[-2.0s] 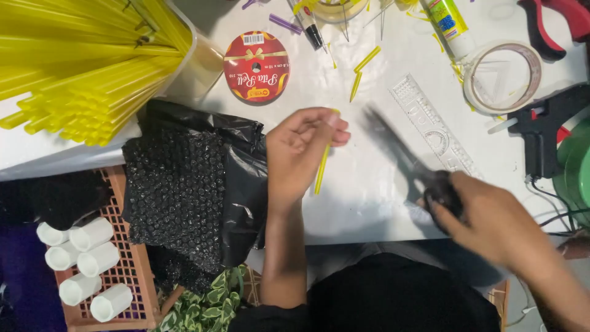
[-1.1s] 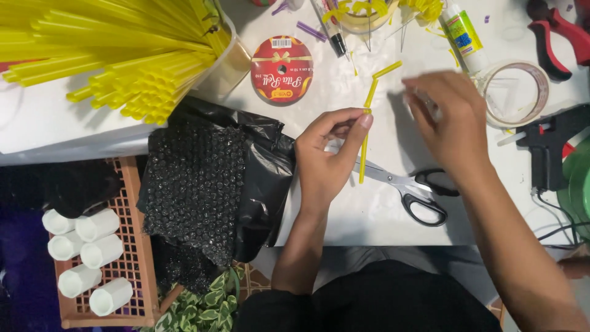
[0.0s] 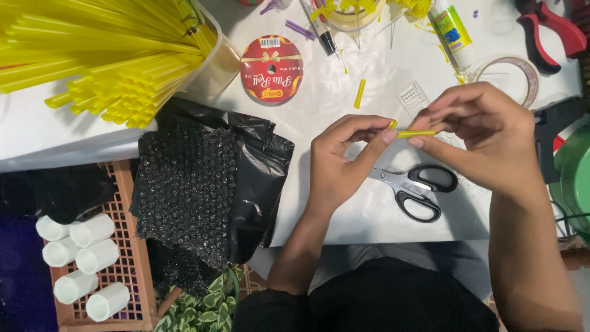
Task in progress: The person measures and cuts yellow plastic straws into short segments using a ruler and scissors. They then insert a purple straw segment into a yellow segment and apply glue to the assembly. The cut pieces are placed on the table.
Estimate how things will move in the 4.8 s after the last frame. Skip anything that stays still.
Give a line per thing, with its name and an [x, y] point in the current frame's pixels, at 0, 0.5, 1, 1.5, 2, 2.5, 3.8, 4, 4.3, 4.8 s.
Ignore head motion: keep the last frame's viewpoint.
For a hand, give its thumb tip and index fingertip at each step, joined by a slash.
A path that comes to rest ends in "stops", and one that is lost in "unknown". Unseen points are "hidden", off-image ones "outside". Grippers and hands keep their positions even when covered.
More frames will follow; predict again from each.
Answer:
long yellow straw: [391, 127] [388, 158] [385, 165] [396, 139] [387, 151] [387, 152] [404, 134] stops
short yellow straw segment: [416, 134] [408, 127] [403, 134] [409, 124] [405, 122] [404, 121] [417, 118] stops
left hand: [393, 135]/[390, 124] [400, 140]/[394, 127] [396, 141]/[393, 130] [402, 143]/[399, 119] [405, 142]/[395, 128] [404, 142]/[394, 128] [405, 139]/[403, 138] [404, 139]/[403, 137] stops
right hand: [414, 146]/[432, 111] [404, 142]/[410, 116] [401, 148]/[397, 129] [407, 134]/[408, 109] [400, 129]/[407, 112] [402, 127]/[405, 108] [417, 106]/[425, 95] [418, 107]/[428, 98] [414, 111]/[424, 98] [414, 113]/[424, 98]

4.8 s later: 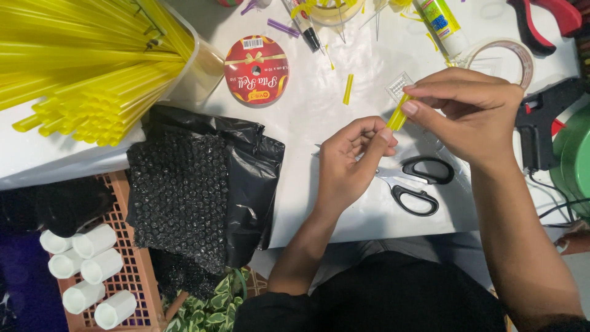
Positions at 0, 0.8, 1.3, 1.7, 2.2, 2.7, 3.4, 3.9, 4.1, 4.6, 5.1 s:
black-handled scissors: [393, 174] [393, 174] [390, 176] [421, 179] [452, 192] [428, 185] [406, 178] [414, 167] [384, 176] [368, 180] [369, 180]
long yellow straw: [389, 129] [368, 118] [369, 121] [367, 124] [383, 137] [397, 155] [372, 147] [358, 127] [328, 114] [359, 123] [373, 153]
short yellow straw segment: [401, 114] [402, 87] [414, 139] stops
short yellow straw segment: hidden hidden hidden hidden hidden hidden [393, 130] [399, 16] stops
left hand: [386, 132]/[391, 135] [364, 128]/[367, 131] [365, 130]/[367, 132] [361, 130]/[365, 134] [378, 143]/[379, 144] [391, 160]/[393, 160] [375, 148]/[373, 151] [358, 131]/[358, 131] [328, 114]/[327, 111] [358, 123]/[358, 121] [384, 139]/[380, 128]
right hand: [401, 105]/[410, 90] [410, 83]/[417, 68] [411, 199]/[422, 170] [459, 218]/[457, 183] [458, 228]/[477, 226] [433, 217]/[448, 226] [410, 204]/[437, 215] [410, 200]/[439, 201] [396, 208]/[431, 184] [386, 206]/[407, 165] [384, 152]/[395, 121]

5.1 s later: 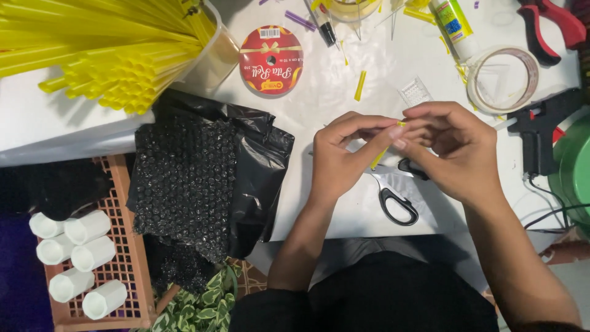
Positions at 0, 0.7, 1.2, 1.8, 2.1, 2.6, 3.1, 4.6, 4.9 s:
long yellow straw: [385, 148] [362, 102] [357, 98] [292, 94] [319, 94] [396, 120] [402, 127] [413, 133] [414, 134]
short yellow straw segment: [360, 85] [360, 85] [351, 115] [340, 148] [335, 163] [416, 119] [427, 125] stops
left hand: [398, 133]/[395, 122] [359, 115]/[358, 107] [358, 114]/[352, 103] [303, 108]/[297, 97] [325, 109]/[321, 99] [398, 137]/[393, 120] [398, 137]/[401, 126] [409, 146]/[411, 128] [410, 148]/[413, 130]
right hand: [396, 147]/[409, 117] [383, 77]/[381, 57] [379, 90]/[375, 78] [322, 173]/[321, 166] [336, 163]/[330, 160] [410, 127]/[425, 104] [425, 127]/[435, 113] [419, 123]/[441, 108] [421, 120]/[437, 110]

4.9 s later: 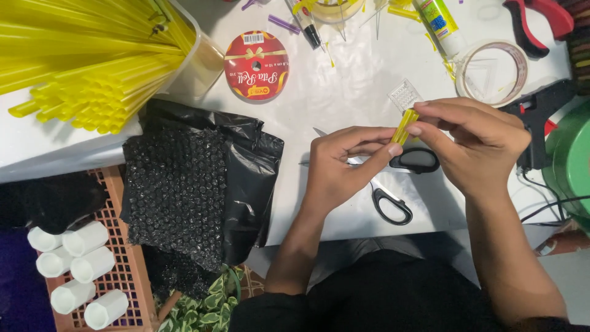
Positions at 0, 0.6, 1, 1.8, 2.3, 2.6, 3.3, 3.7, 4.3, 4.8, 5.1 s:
long yellow straw: [398, 136] [399, 136] [399, 137] [401, 136] [402, 136] [402, 136] [399, 137] [399, 137] [398, 135] [398, 134] [381, 122]
short yellow straw segment: [407, 126] [407, 128] [408, 128] [410, 128] [410, 129] [409, 128] [407, 129] [408, 127] [408, 127] [406, 127] [392, 107]
left hand: [396, 150]/[397, 131] [398, 150]/[398, 133] [399, 150]/[399, 133] [400, 151]/[400, 132] [400, 151]/[401, 133] [398, 152]/[403, 132] [397, 149]/[401, 129] [398, 151]/[404, 124] [396, 148]/[394, 144] [393, 143]/[394, 147] [376, 133]/[376, 134]
right hand: [407, 121]/[422, 110] [405, 121]/[420, 112] [406, 123]/[419, 116] [409, 124]/[422, 113] [411, 124]/[422, 111] [409, 119]/[420, 113] [406, 121]/[414, 111] [412, 113]/[419, 109] [412, 114]/[419, 109] [409, 115]/[417, 110] [399, 91]/[406, 87]

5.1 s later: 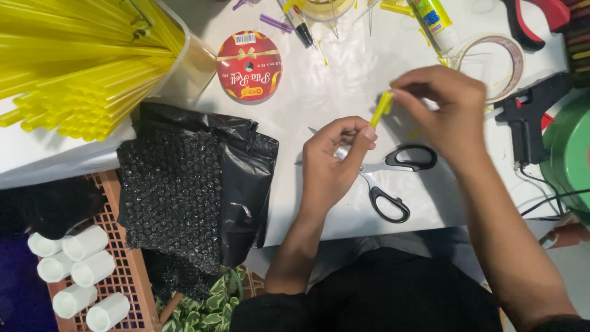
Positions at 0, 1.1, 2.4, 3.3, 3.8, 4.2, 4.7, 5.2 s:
black-handled scissors: [371, 170] [412, 184] [415, 186] [395, 180] [377, 172] [365, 165] stops
long yellow straw: [375, 119] [361, 116] [394, 148] [351, 145] [322, 107] [314, 104] [324, 109] [325, 106]
short yellow straw segment: [387, 103] [373, 104] stops
left hand: [370, 131]/[371, 132] [352, 130]/[354, 129] [381, 159]/[380, 156] [352, 145]/[353, 147] [317, 111]/[320, 107] [318, 114]/[314, 110] [328, 114]/[325, 111] [329, 113]/[326, 109]
right hand: [393, 87]/[400, 83] [431, 219]/[447, 212] [420, 215]/[428, 221] [393, 201]/[415, 213] [389, 200]/[413, 164] [446, 43]/[441, 40] unknown

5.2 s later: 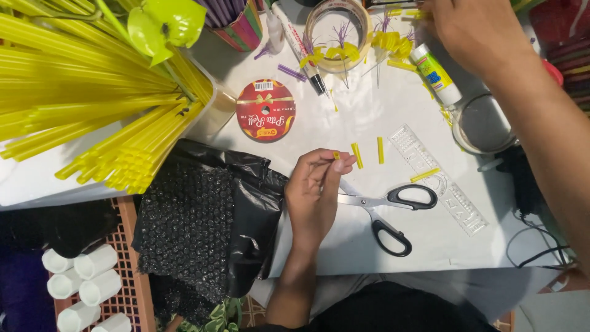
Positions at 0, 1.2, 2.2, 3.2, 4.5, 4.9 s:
long yellow straw: [336, 156] [370, 168] [375, 176] [381, 184] [355, 175] [355, 176]
bunch of tiny yellow straw pieces: hidden [375, 186] [375, 200] [379, 207] [356, 162] [363, 157]
left hand: [339, 163]/[336, 158] [373, 179]/[368, 166] [379, 187]/[375, 159] [389, 197]/[376, 151] [368, 177]/[365, 167] [370, 180]/[365, 168]

